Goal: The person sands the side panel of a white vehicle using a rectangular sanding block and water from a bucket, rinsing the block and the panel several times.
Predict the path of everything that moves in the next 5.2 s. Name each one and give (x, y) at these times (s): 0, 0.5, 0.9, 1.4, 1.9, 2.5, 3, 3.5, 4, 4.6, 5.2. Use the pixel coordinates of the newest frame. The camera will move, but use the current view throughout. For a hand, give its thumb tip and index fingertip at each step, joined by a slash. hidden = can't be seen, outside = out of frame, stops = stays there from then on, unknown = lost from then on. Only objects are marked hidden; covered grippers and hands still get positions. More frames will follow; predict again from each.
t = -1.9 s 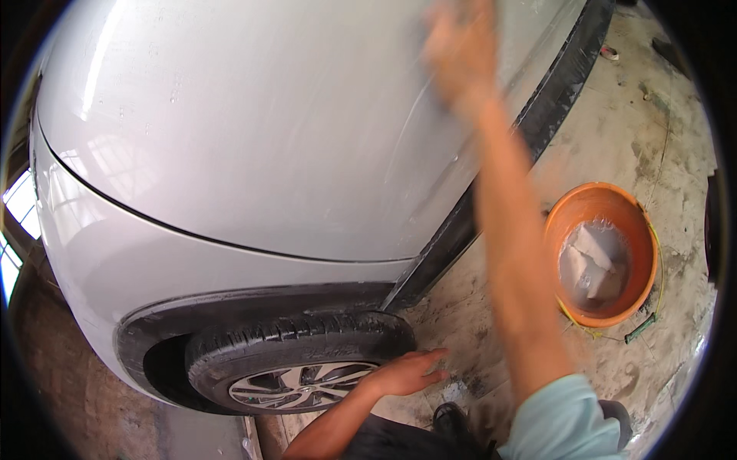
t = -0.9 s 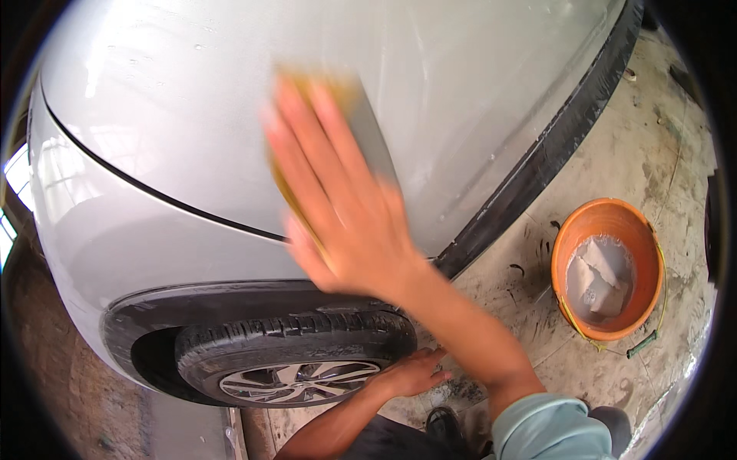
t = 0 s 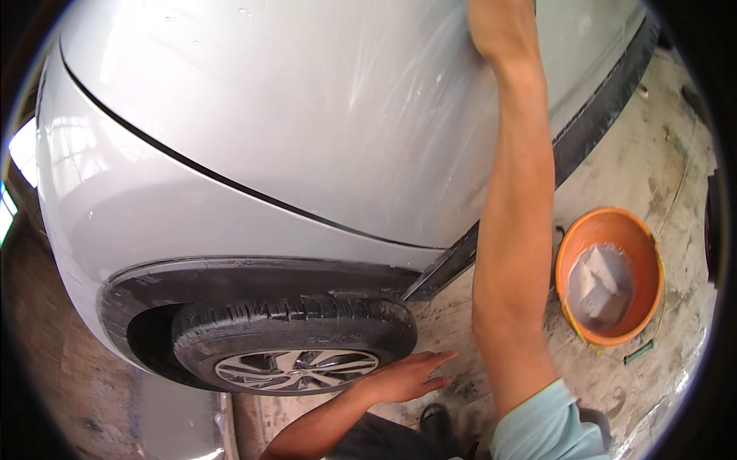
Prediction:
yellow and grey sandpaper sheet: (332, 103) (316, 94) (258, 87) (221, 95) hidden (167, 116) hidden hidden outside (244, 129) (150, 55)
left hand: (444, 381)/(446, 354) (435, 382)/(437, 357) (451, 382)/(459, 349) (478, 358)/(483, 324) (491, 353)/(496, 321) (479, 352)/(487, 317) (475, 359)/(483, 324) (469, 366)/(478, 330) (463, 356)/(471, 320) (469, 356)/(475, 321) (482, 366)/(492, 328)
right hand: (450, 6)/outside (268, 181)/(268, 92) (259, 187)/(223, 94) (231, 136)/(163, 65) unknown

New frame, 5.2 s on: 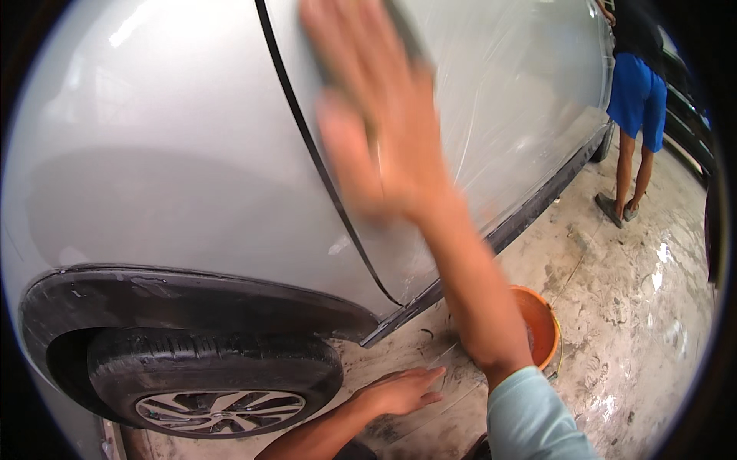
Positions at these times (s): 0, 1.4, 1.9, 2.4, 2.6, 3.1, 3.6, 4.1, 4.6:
yellow and grey sandpaper sheet: (368, 46) outside (510, 6) (528, 100) (498, 140) (551, 155) (552, 172) (483, 193) (437, 231)
left hand: (436, 398)/(436, 370) (430, 397)/(429, 370) (427, 396)/(425, 368) (404, 392)/(401, 365) (403, 392)/(399, 368) (416, 391)/(408, 369) (391, 391)/(382, 372) (375, 391)/(371, 377) (377, 401)/(376, 385)
right hand: (338, 139)/(324, 45) outside (468, 11)/outside (485, 110)/(517, 76) (480, 155)/(516, 113) (531, 160)/(561, 142) (523, 180)/(546, 167) (468, 213)/(497, 186) (410, 244)/(446, 189)

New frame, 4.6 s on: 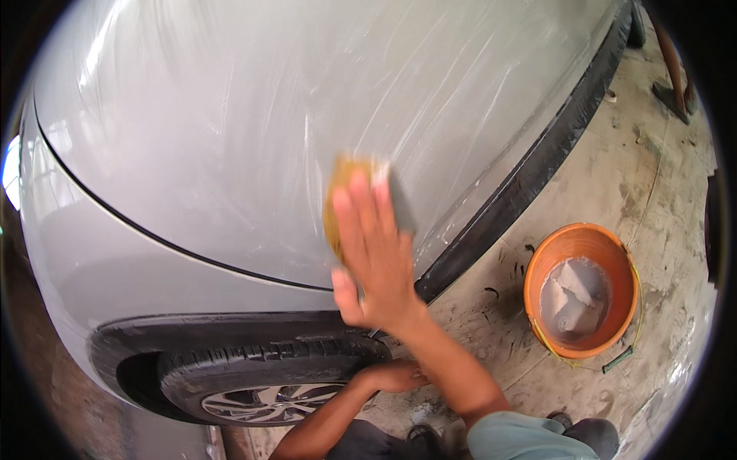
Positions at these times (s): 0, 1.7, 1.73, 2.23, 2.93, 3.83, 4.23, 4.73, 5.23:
yellow and grey sandpaper sheet: (366, 207) (212, 148) (219, 145) (281, 242) hidden (567, 211) (574, 273) (563, 281) (592, 309)
left hand: (427, 383)/(432, 363) (441, 403)/(444, 385) (442, 403)/(445, 384) (439, 408)/(442, 387) (446, 391)/(451, 366) (557, 229)/(537, 186) (570, 295)/(579, 252) (564, 314)/(575, 294) (592, 308)/(590, 301)
right hand: (343, 231)/(348, 151) (194, 229)/(181, 122) (187, 223)/(177, 115) (283, 311)/(250, 236) outside (578, 174)/(564, 179) (595, 167)/(596, 168) (641, 251)/(641, 249) (651, 255)/(644, 253)

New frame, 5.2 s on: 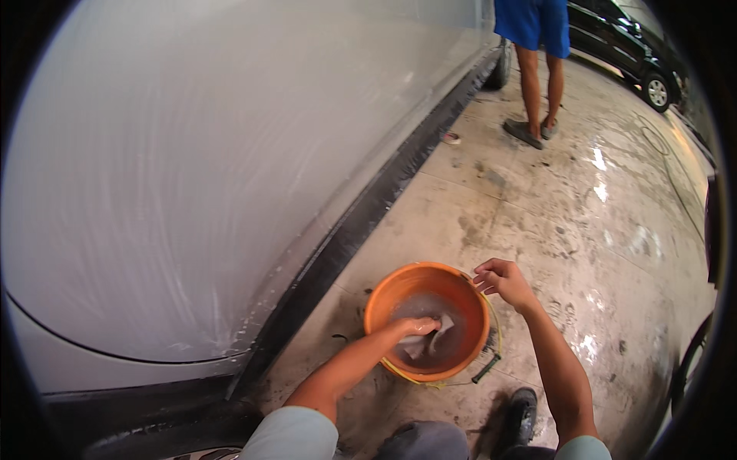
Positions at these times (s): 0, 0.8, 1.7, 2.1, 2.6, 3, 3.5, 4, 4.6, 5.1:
yellow and grey sandpaper sheet: (438, 331) (70, 196) (250, 2) (246, 4) (241, 8) (237, 11) (245, 26) (298, 32) (154, 222) (229, 119)
left hand: (437, 331)/(434, 324) (88, 247)/(123, 163) (328, 28)/outside (251, 40)/(265, 12) (284, 20)/outside (241, 72)/(271, 12) (289, 66)/(325, 20) (314, 76)/(343, 35) (215, 236)/(224, 164) (269, 157)/(288, 100)
right hand: (485, 275)/(478, 275) (400, 256)/(392, 257) (369, 334)/(357, 333) (387, 324)/(373, 322) (391, 359)/(376, 361) (413, 319)/(399, 319) (392, 327)/(377, 326) (416, 311)/(403, 308) (419, 281)/(406, 279) (436, 262)/(426, 256)

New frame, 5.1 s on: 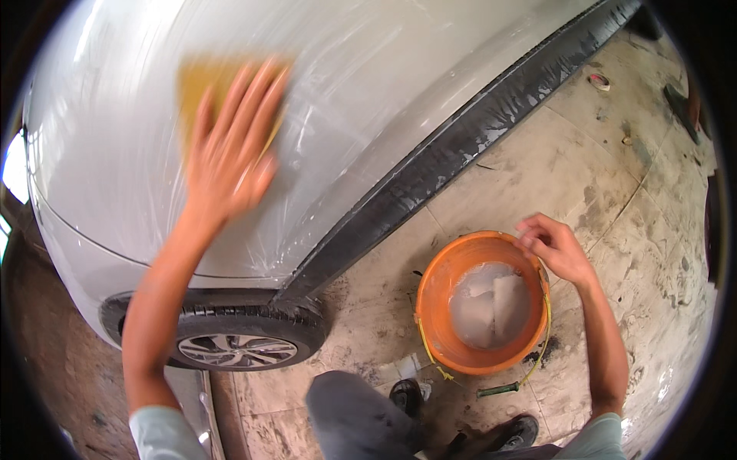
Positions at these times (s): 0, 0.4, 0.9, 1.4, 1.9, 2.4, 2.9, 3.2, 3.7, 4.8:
yellow and grey sandpaper sheet: (230, 106) (225, 148) (315, 35) (360, 15) (331, 49) (236, 163) (208, 213) (328, 69) (281, 168) (405, 66)
left hand: (287, 120)/(294, 61) (266, 172)/(272, 107) (353, 87)/(373, 24) (361, 75)/(396, 15) (334, 127)/(348, 63) (272, 188)/(283, 126) (259, 222)/(259, 168) (344, 131)/(360, 68) (317, 192)/(338, 128) (409, 134)/(426, 74)
right hand: (525, 244)/(518, 231) (528, 232)/(519, 219) (526, 224)/(518, 209) (530, 226)/(522, 207) (517, 229)/(514, 214) (544, 237)/(540, 224) (547, 230)/(542, 216) (543, 235)/(537, 219) (554, 238)/(548, 222) (507, 258)/(507, 233)

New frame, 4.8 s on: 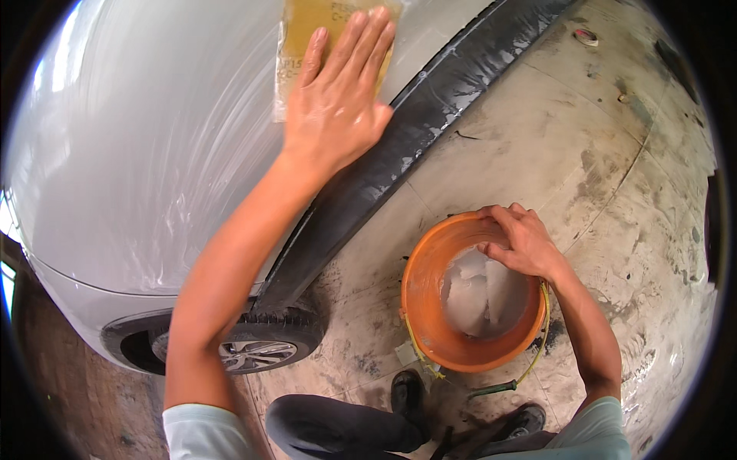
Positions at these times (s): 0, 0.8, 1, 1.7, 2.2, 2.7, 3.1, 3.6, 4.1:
yellow and grey sandpaper sheet: (334, 48) (257, 56) (175, 247) (103, 160) (69, 88) (90, 162) (122, 101) (156, 230) (176, 194)
left hand: (353, 123)/(361, 53) (259, 174)/(260, 102) (204, 263)/(199, 211) (141, 61)/outside (108, 106)/(90, 45) (121, 167)/(96, 107) (153, 136)/(138, 66) (201, 220)/(181, 163) (218, 214)/(201, 149)
right hand: (491, 244)/(489, 215) (489, 254)/(487, 223) (490, 259)/(487, 228) (490, 262)/(492, 226) (494, 262)/(497, 225) (494, 265)/(497, 226) (498, 264)/(502, 226) (489, 264)/(494, 227) (485, 266)/(491, 228)

